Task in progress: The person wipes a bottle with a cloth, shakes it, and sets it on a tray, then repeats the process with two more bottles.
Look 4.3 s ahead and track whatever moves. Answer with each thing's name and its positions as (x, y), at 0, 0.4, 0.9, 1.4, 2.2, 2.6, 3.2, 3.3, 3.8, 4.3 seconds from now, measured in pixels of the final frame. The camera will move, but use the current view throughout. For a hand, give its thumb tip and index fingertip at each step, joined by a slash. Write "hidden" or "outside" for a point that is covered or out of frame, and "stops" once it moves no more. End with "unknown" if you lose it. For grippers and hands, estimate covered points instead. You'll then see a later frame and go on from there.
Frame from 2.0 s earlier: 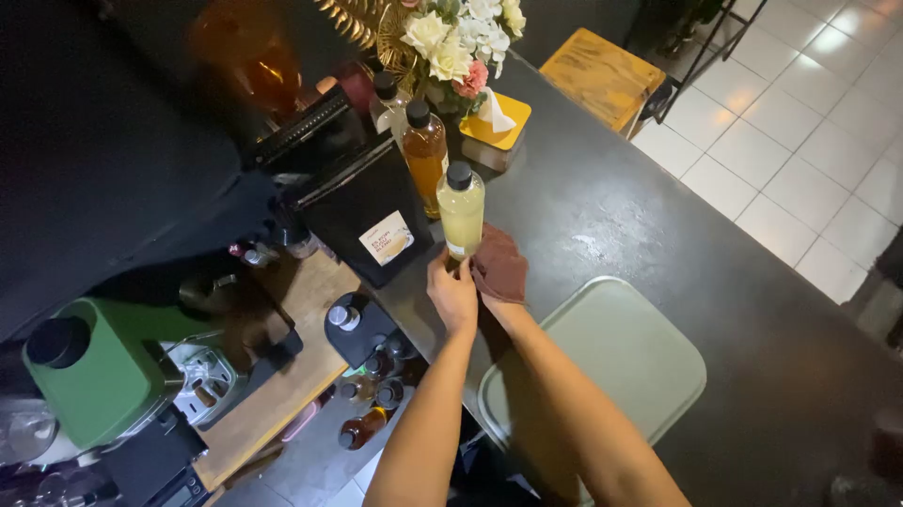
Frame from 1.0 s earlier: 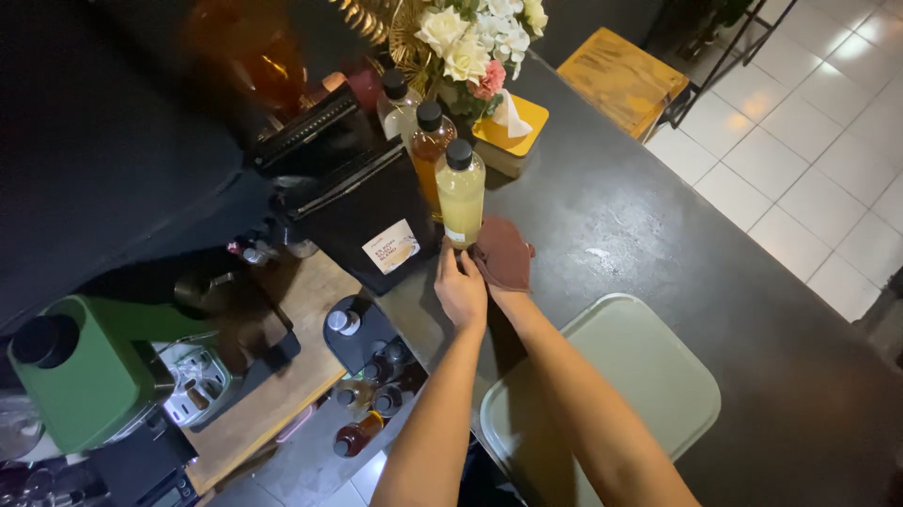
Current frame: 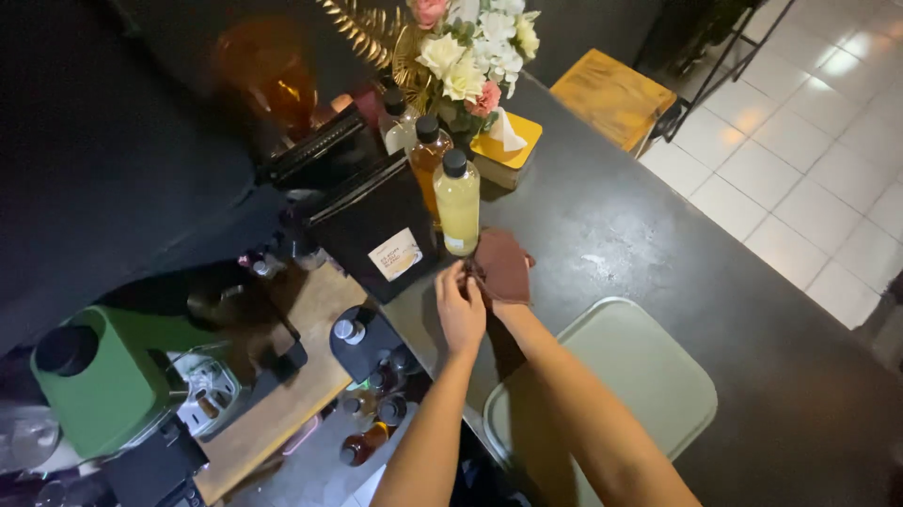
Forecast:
brown cloth: (502, 266) (541, 344) (592, 440) (566, 429) (566, 429) (566, 429) (546, 427) (560, 417) (509, 259) (497, 319)
amber syrup bottle: (364, 444) (364, 444) (364, 444) (364, 444) (328, 463) (327, 493) (484, 329) (503, 322) hidden hidden
left hand: (471, 278)/(460, 261) (525, 338)/(523, 323) (573, 417)/(575, 401) (370, 448)/(362, 435) (336, 464)/(314, 448) (359, 495)/(314, 467) (511, 342)/(484, 297) (524, 348)/(502, 296) (536, 344)/(534, 300) (534, 349)/(536, 307)
right hand: (477, 265)/(481, 257) (514, 342)/(514, 315) (594, 490)/(566, 472) (394, 436)/(389, 431) (335, 473)/(336, 452) outside/(392, 487) (557, 465)/(566, 439) (601, 429)/(590, 419) (518, 318)/(520, 286) (518, 311)/(543, 286)

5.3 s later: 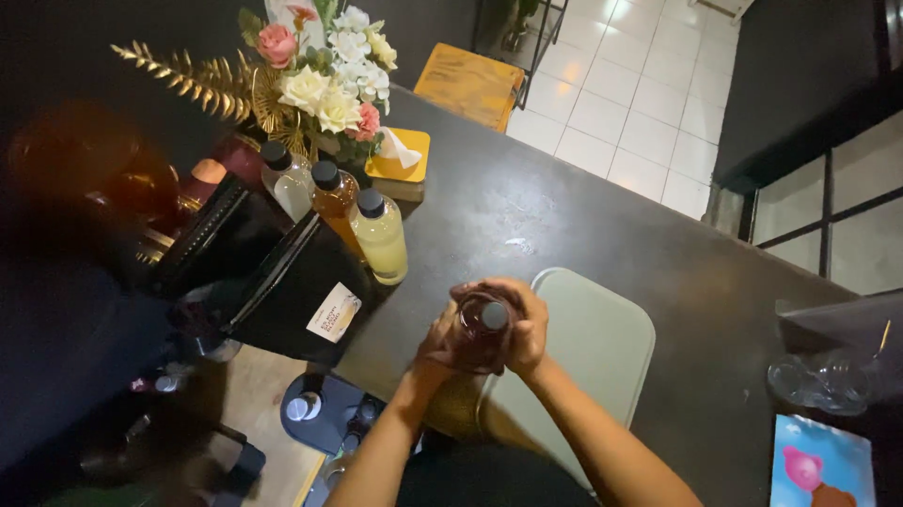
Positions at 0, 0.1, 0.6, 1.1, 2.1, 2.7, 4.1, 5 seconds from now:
brown cloth: (466, 352) (463, 356) (474, 353) (454, 320) (476, 307) (486, 315) (478, 327) (461, 332)
amber syrup bottle: (483, 324) (485, 331) (497, 346) (466, 298) (480, 305) (487, 304) (478, 309) (470, 309)
left hand: (493, 350)/(486, 316) (492, 356)/(488, 323) (488, 358)/(489, 335) (483, 336)/(472, 309) (501, 324)/(495, 287) (477, 344)/(481, 303) (477, 343)/(462, 300) (481, 329)/(466, 305)
right hand: (525, 328)/(488, 287) (524, 305)/(482, 290) (524, 285)/(476, 305) (500, 305)/(487, 263) (470, 313)/(496, 262) (469, 330)/(485, 276) (493, 310)/(474, 276) (488, 316)/(472, 279)

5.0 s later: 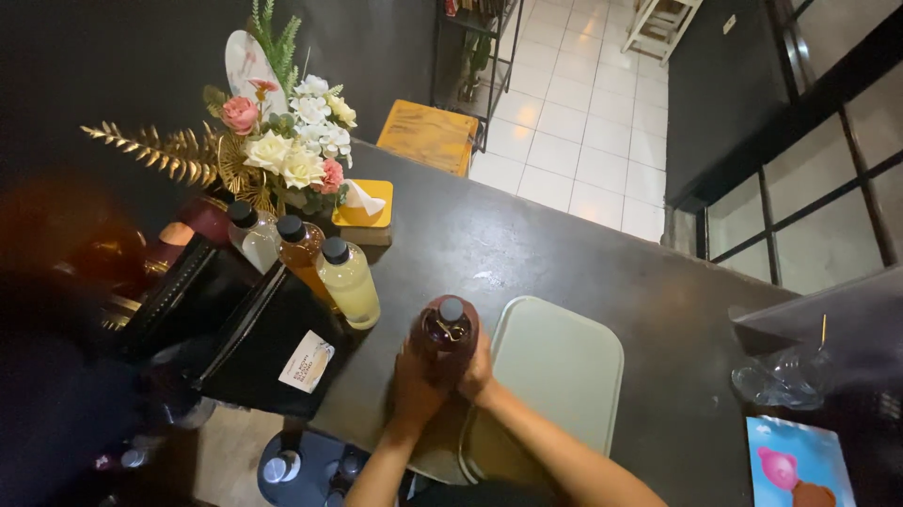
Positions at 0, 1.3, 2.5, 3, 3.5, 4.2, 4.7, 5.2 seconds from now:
brown cloth: (440, 361) (433, 358) (484, 331) (494, 352) (436, 364) (434, 350) (425, 429) outside
amber syrup bottle: (444, 335) (444, 347) (453, 348) (458, 339) (454, 345) (463, 354) (439, 375) outside
left hand: (459, 356)/(443, 334) (443, 374)/(437, 335) (459, 373)/(440, 328) (466, 361)/(450, 332) (449, 375)/(451, 335) (461, 377)/(456, 344) (406, 414)/(427, 388) outside
right hand: (462, 340)/(446, 307) (437, 373)/(438, 318) (450, 333)/(452, 317) (449, 346)/(449, 311) (443, 369)/(445, 332) (440, 375)/(449, 332) (421, 406)/(424, 350) outside

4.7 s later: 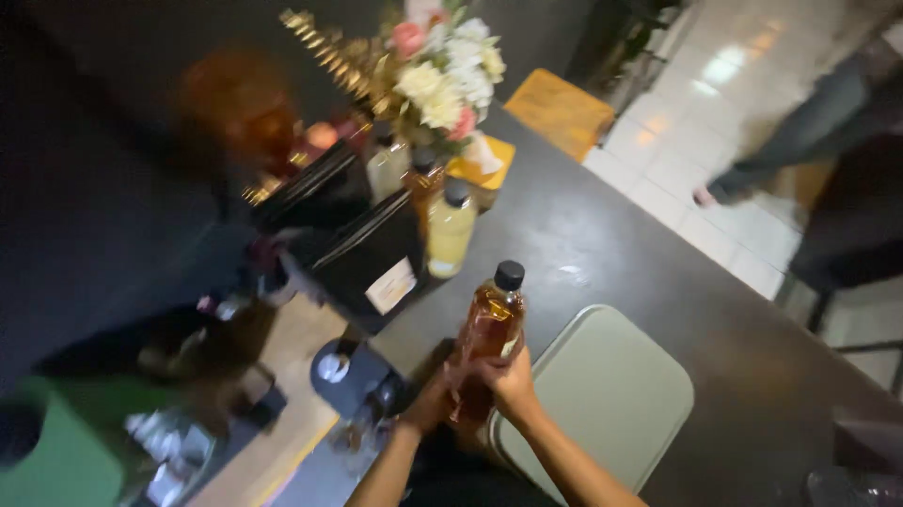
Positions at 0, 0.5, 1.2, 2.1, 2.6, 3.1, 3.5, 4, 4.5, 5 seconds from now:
brown cloth: (466, 383) (350, 497) outside outside outside outside outside outside outside outside
amber syrup bottle: (490, 338) (284, 412) outside outside outside outside outside outside outside outside
left hand: (445, 360)/(469, 344) (303, 492)/(311, 421) outside outside outside outside outside outside outside outside
right hand: (469, 361)/(488, 310) outside/(303, 458) outside outside outside outside outside outside outside outside

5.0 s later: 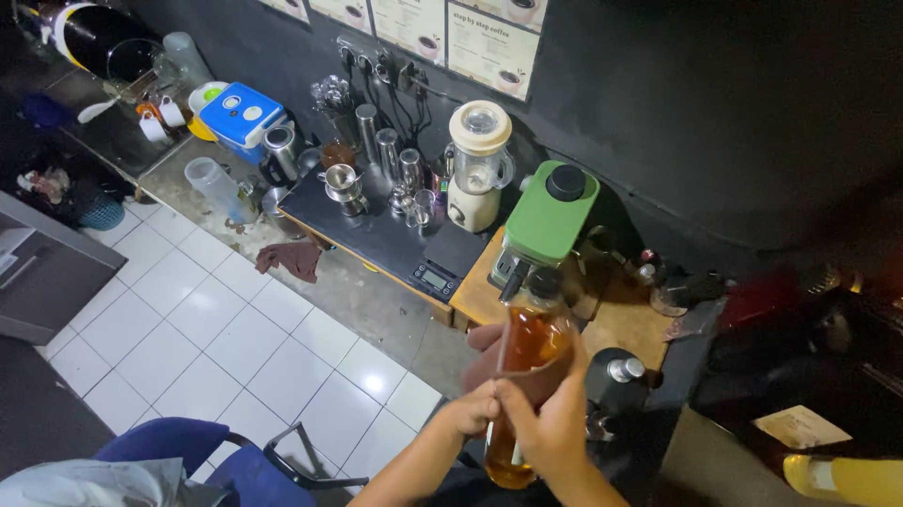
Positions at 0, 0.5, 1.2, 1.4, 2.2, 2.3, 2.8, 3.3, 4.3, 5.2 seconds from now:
brown cloth: (525, 372) (538, 346) (573, 351) (617, 396) outside outside outside (714, 506) outside outside
amber syrup bottle: (529, 377) (484, 330) (527, 340) (570, 385) outside outside outside outside (757, 495) (723, 488)
left hand: (494, 407)/(541, 377) (465, 374)/(508, 320) (520, 388)/(545, 319) (563, 437)/(576, 353) outside outside outside outside outside/(803, 501) outside
right hand: (504, 384)/(555, 323) (472, 422)/(525, 364) (510, 435)/(572, 380) (548, 453)/(611, 410) outside outside outside outside outside outside

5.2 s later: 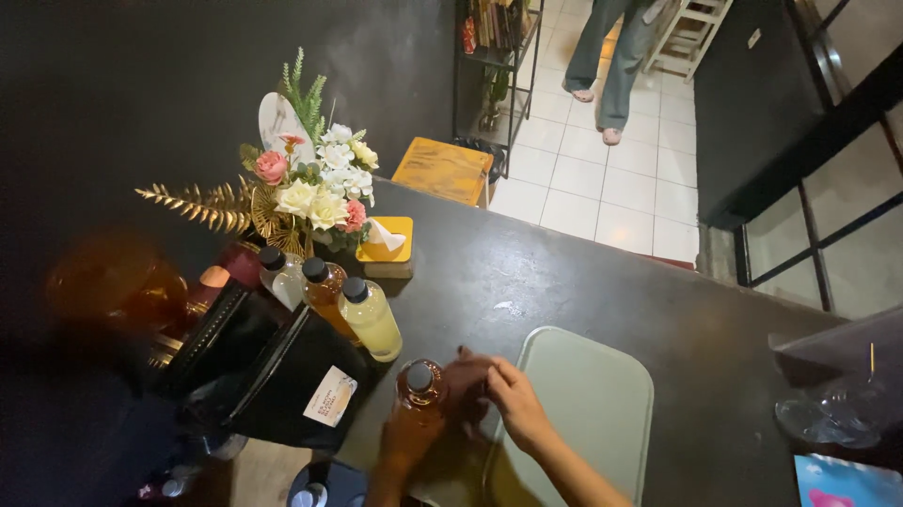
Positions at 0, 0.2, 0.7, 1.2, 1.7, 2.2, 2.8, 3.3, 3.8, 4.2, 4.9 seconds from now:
brown cloth: (466, 387) (464, 351) (446, 366) (448, 373) (431, 365) (442, 402) (396, 366) (397, 366) (398, 362) (404, 416) (400, 418)
left hand: (448, 414)/(429, 385) (444, 421)/(423, 383) (439, 412)/(424, 377) (440, 414)/(430, 379) (442, 407)/(424, 374) (441, 407)/(425, 378) (435, 412)/(420, 389) (433, 418)/(421, 398) (430, 414)/(421, 399) (425, 406)/(418, 396) (403, 401)/(401, 397)
right hand: (489, 369)/(472, 365) (499, 346)/(474, 344) (454, 383)/(441, 372) (452, 386)/(443, 374) (448, 413)/(431, 349) (425, 419)/(420, 360) (400, 430)/(411, 352) (400, 414)/(410, 358) (402, 415)/(413, 354) (409, 433)/(419, 361) (410, 437)/(419, 372)

